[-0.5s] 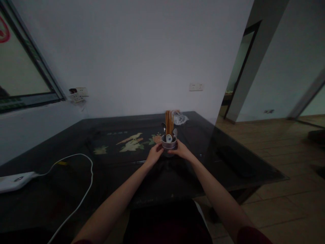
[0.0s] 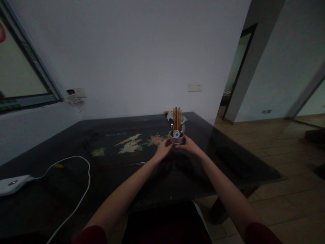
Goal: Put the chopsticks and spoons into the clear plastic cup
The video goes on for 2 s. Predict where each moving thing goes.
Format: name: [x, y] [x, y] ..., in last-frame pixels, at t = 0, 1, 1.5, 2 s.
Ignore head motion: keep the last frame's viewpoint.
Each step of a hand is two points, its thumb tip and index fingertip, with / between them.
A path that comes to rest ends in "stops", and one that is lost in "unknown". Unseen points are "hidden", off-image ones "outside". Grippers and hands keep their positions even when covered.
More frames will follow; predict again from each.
clear plastic cup of chopsticks and spoons: [176, 139] [188, 140] stops
left hand: [173, 145]/[173, 139] [185, 146]/[183, 138] [186, 148]/[182, 138] [180, 145]/[179, 137]
right hand: [177, 147]/[178, 137] [189, 147]/[189, 139] [190, 148]/[189, 138] [197, 146]/[197, 137]

